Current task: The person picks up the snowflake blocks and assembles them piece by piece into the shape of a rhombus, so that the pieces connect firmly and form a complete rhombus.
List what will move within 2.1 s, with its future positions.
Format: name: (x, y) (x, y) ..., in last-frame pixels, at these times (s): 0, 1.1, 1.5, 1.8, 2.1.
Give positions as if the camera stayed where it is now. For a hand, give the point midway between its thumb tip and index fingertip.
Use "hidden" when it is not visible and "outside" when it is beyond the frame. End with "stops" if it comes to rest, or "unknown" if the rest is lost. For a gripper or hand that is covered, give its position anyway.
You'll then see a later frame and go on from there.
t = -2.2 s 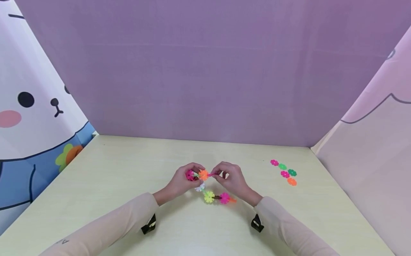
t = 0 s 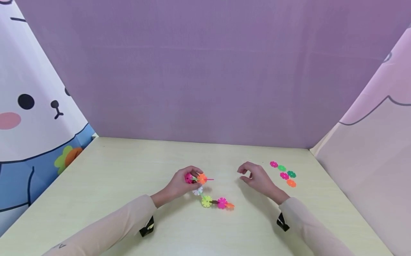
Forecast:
right hand: (238, 176) (281, 175) (283, 178) (283, 178) (286, 177)

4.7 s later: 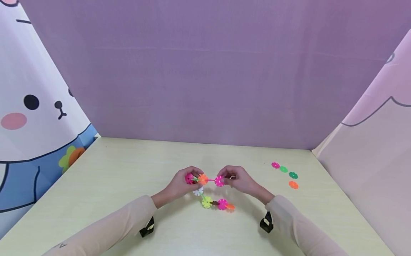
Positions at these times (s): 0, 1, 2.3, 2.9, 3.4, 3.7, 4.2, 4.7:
right hand: (220, 180) (218, 179) (217, 177) (247, 178) (274, 180) (286, 183) (292, 186) (291, 186)

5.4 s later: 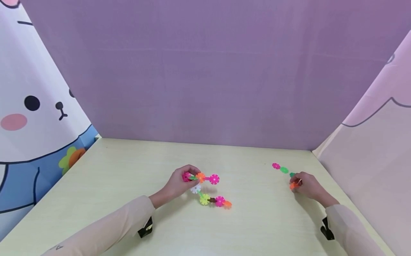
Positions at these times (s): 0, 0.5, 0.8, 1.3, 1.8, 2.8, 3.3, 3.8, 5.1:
orange snowflake block: (293, 186) (292, 188) (286, 186) (265, 183) (244, 183) (223, 184) (223, 182) (223, 180) (221, 178)
left hand: (199, 178) (199, 178) (199, 178) (199, 179) (199, 178) (200, 178) (200, 178) (200, 179) (207, 179)
right hand: (292, 188) (291, 186) (286, 183) (267, 181) (245, 183) (226, 185) (224, 184) (224, 183) (221, 180)

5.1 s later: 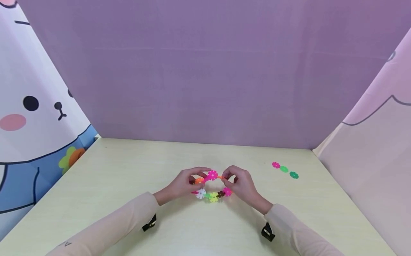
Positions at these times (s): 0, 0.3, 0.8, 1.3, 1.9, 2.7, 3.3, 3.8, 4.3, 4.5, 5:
multicolored snowflake block chain: (201, 193) (200, 194) (198, 196) (196, 195) stops
pink snowflake block: (213, 175) (211, 175) (209, 176) (207, 175) (205, 175) stops
orange snowflake block: (220, 178) (219, 177) (216, 178) (214, 177) stops
right hand: (221, 180) (220, 179) (217, 181) (215, 180) (213, 179) (222, 178) (255, 169) (272, 163) (274, 166) stops

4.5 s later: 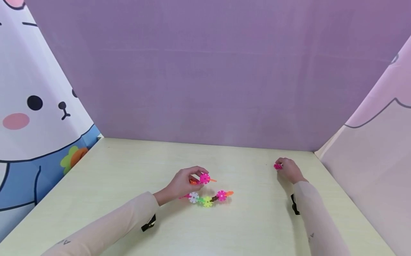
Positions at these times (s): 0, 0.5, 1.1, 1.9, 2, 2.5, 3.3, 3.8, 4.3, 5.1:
pink snowflake block: (277, 166) (278, 167) (278, 168) (258, 171) (253, 172) (235, 178) (221, 182) stops
right hand: (276, 168) (277, 167) (279, 167) (259, 170) (255, 172) (236, 177) (221, 180) stops

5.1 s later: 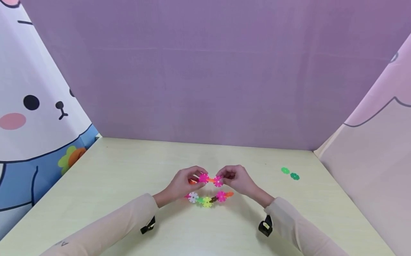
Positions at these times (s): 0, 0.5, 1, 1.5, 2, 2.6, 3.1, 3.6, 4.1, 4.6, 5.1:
right hand: (217, 180) (217, 180) (218, 180) (219, 179) (220, 179) (218, 179) (219, 178) (217, 179) (216, 178) (240, 173) (269, 170)

